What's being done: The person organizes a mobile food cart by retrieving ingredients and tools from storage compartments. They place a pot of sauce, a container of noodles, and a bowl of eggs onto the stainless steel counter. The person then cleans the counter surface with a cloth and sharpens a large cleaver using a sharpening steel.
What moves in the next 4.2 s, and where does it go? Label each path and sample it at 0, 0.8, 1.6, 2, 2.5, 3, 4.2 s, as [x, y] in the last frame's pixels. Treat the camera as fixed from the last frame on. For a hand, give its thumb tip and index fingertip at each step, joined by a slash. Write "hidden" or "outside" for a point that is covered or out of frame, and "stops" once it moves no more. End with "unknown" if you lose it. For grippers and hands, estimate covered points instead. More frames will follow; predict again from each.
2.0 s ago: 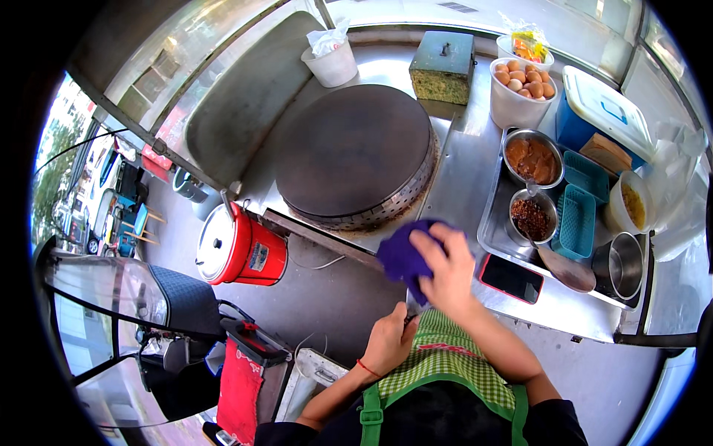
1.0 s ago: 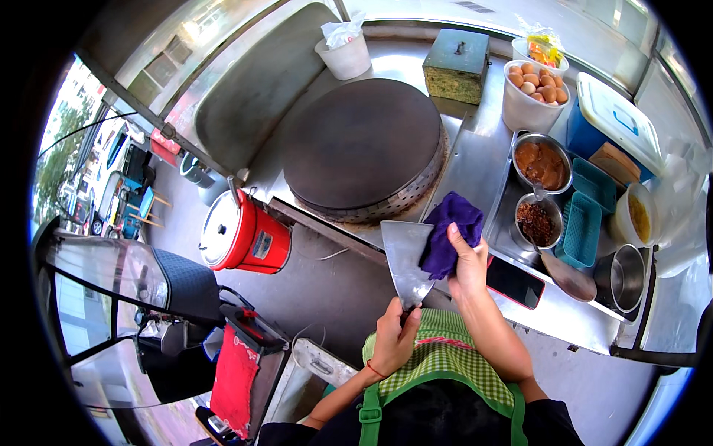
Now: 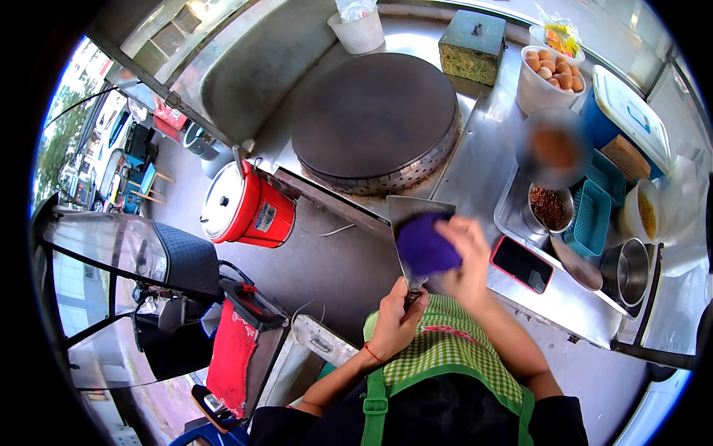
purple cloth: [427, 245] [409, 295] [443, 293] [407, 316] [423, 341] [411, 333] [416, 324]
wide steel scraper with wooden handle: [408, 219] [415, 229] [381, 244] [398, 233] [376, 216] [360, 213] [358, 231]
left hand: [424, 297]/[423, 287] [417, 300]/[413, 279] [398, 322]/[394, 307] [397, 313]/[399, 292] [385, 289]/[398, 265] [383, 280]/[398, 266] [399, 280]/[406, 269]
right hand: [437, 261]/[439, 232] [436, 299]/[421, 278] [459, 313]/[448, 290] [433, 315]/[417, 290] [431, 353]/[413, 327] [414, 329]/[402, 309] [419, 318]/[410, 300]

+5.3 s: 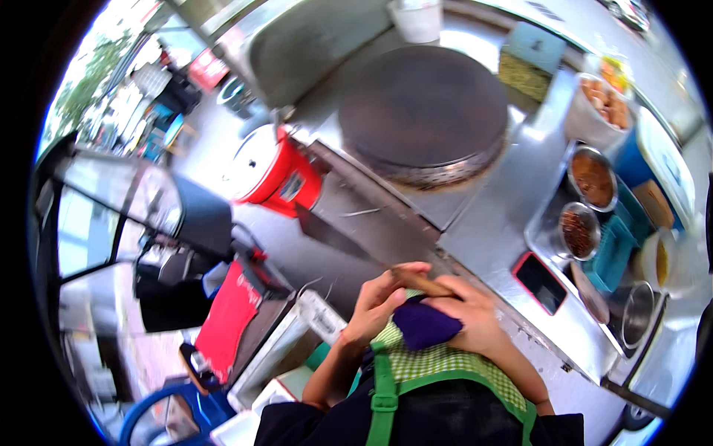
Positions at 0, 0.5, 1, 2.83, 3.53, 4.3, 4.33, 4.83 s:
purple cloth: [424, 324] [451, 269] [602, 365] hidden hidden hidden hidden hidden
wide steel scraper with wooden handle: [345, 243] [439, 167] [534, 184] [633, 98] [627, 88] [630, 87] [630, 88] [639, 95]
dark triangular scraper with pale handle: hidden hidden hidden [635, 146] [635, 146] [630, 137] [631, 138] [678, 131]
left hand: [403, 293]/[414, 270] [454, 260]/[451, 252] [516, 246]/[516, 242] [645, 138]/[644, 140] [632, 122]/[630, 126] [634, 123]/[631, 127] [635, 124]/[632, 127] [642, 128]/[639, 135]
right hand: [430, 325]/[424, 303] [461, 291]/[477, 261] [609, 367]/[608, 368] [666, 167]/[661, 161] [653, 181]/[657, 173] [646, 167]/[648, 162] [646, 168]/[648, 164] [684, 156]/[683, 150]

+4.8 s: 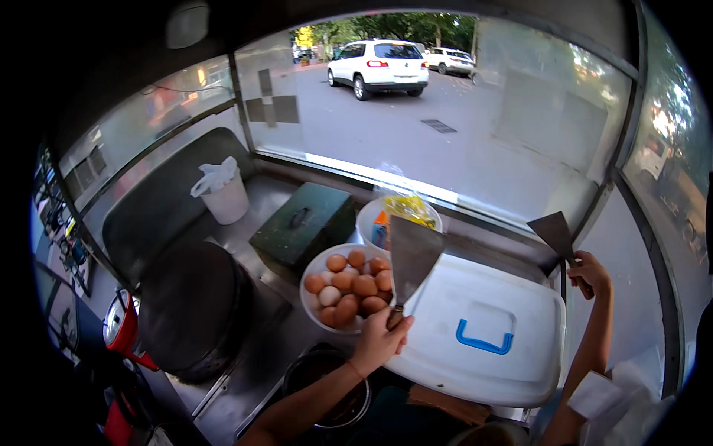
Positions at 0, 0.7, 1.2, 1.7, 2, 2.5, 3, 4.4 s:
wide steel scraper with wooden handle: [411, 259] [170, 411] outside outside outside outside stops
dark triangular scraper with pale handle: [556, 236] [205, 369] outside outside outside outside outside outside
left hand: [407, 319]/[402, 330] outside/[194, 444] outside unknown
right hand: [566, 274]/[565, 262] [192, 414]/[201, 414] outside unknown

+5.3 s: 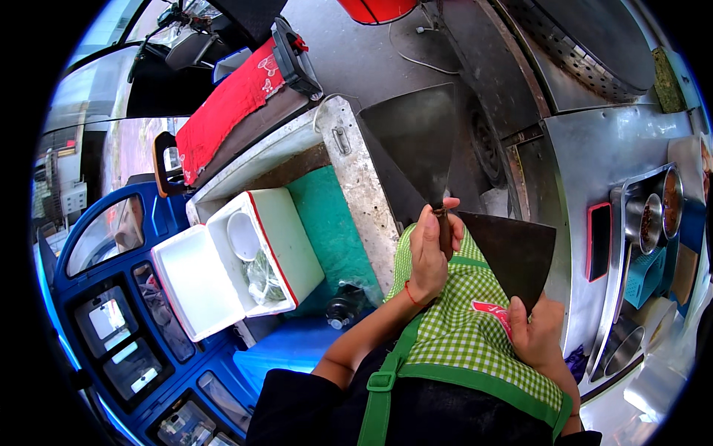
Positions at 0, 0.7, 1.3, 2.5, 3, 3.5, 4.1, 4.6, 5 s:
wide steel scraper with wooden handle: [421, 143] [443, 151] [443, 144] [412, 142] [423, 139] [419, 140] [451, 145] [471, 170] [444, 171]
dark triangular scraper with pale handle: [516, 255] [506, 257] [505, 260] [511, 243] [504, 242] [508, 244] [477, 261] [463, 274] [452, 230]
left hand: [425, 211]/[455, 204] [434, 214]/[454, 206] [437, 218]/[453, 213] [418, 197]/[449, 211] [425, 196]/[457, 211] [445, 202]/[454, 220] [433, 197]/[467, 209] [448, 217]/[485, 224] [432, 214]/[465, 209]
right hand: [510, 303]/[520, 303] [504, 304]/[512, 290] [502, 306]/[512, 290] [505, 294]/[512, 277] [506, 291]/[515, 274] [504, 293]/[514, 276] [511, 276]/[506, 257] [491, 255]/[486, 239] [464, 243]/[459, 230]

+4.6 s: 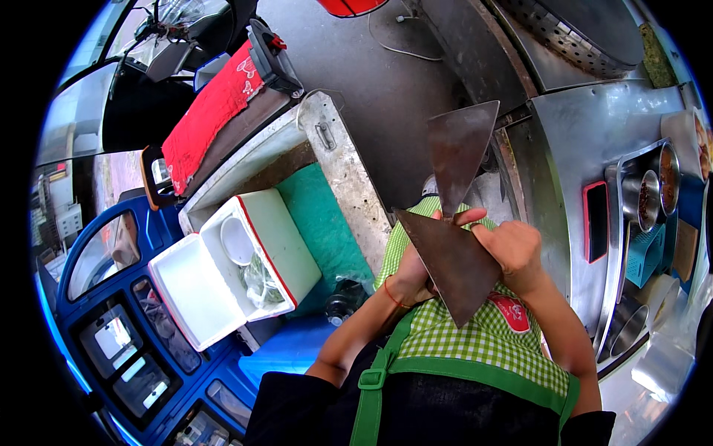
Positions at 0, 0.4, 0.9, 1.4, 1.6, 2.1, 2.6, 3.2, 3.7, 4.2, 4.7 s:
wide steel scraper with wooden handle: [458, 156] [430, 159] [439, 156] [445, 160] [450, 154] [413, 152] [408, 151] [371, 176] [344, 170] [357, 206] [364, 207]
dark triangular scraper with pale handle: [457, 265] [443, 220] [453, 232] [456, 241] [502, 225] [479, 286] [476, 293] [483, 302] [482, 293] [475, 307] [484, 283]
left hand: [436, 207]/[477, 212] [420, 205]/[455, 197] [421, 208]/[458, 209] [432, 217]/[470, 214] [427, 214]/[466, 219] [402, 216]/[438, 240] [403, 224]/[437, 241] [412, 256]/[423, 245] [366, 260]/[419, 238] [401, 260]/[416, 244] [406, 248]/[418, 236]
right hand: [485, 244]/[478, 228] [456, 233]/[450, 220] [464, 241]/[459, 226] [460, 244]/[457, 227] [475, 239]/[475, 223] [507, 295]/[502, 270] [515, 299]/[502, 273] [493, 315]/[489, 297] [494, 319]/[485, 289] [486, 317]/[479, 299] [485, 313]/[477, 289]

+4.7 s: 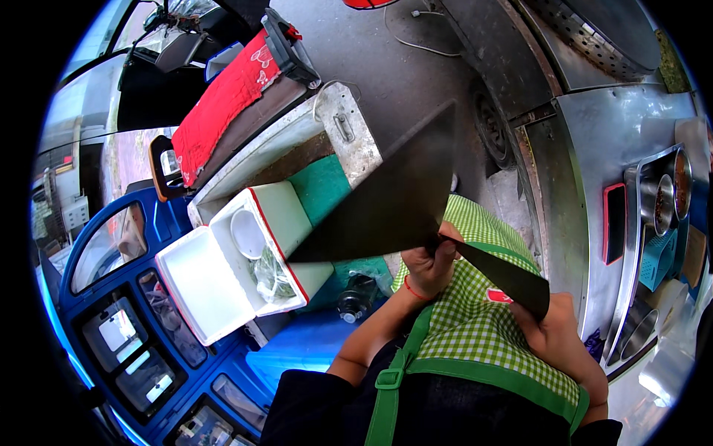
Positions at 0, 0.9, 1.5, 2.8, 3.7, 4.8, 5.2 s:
wide steel scraper with wooden handle: [396, 201] [424, 139] [429, 137] [488, 190] [493, 184] [487, 178] [497, 182]
dark triangular scraper with pale handle: [515, 282] [523, 280] [516, 286] [466, 272] [456, 267] [453, 257] [468, 241]
left hand: [441, 245]/[450, 233] [429, 217]/[455, 208] [431, 212]/[462, 218] [471, 253]/[467, 221] [459, 240]/[461, 216] [452, 245]/[469, 219] [443, 243]/[477, 221]
right hand: [515, 313]/[508, 289] [532, 287]/[528, 270] [535, 305]/[532, 274] [497, 272]/[489, 254] [487, 256]/[476, 240] [484, 262]/[473, 248] [483, 254]/[479, 233]

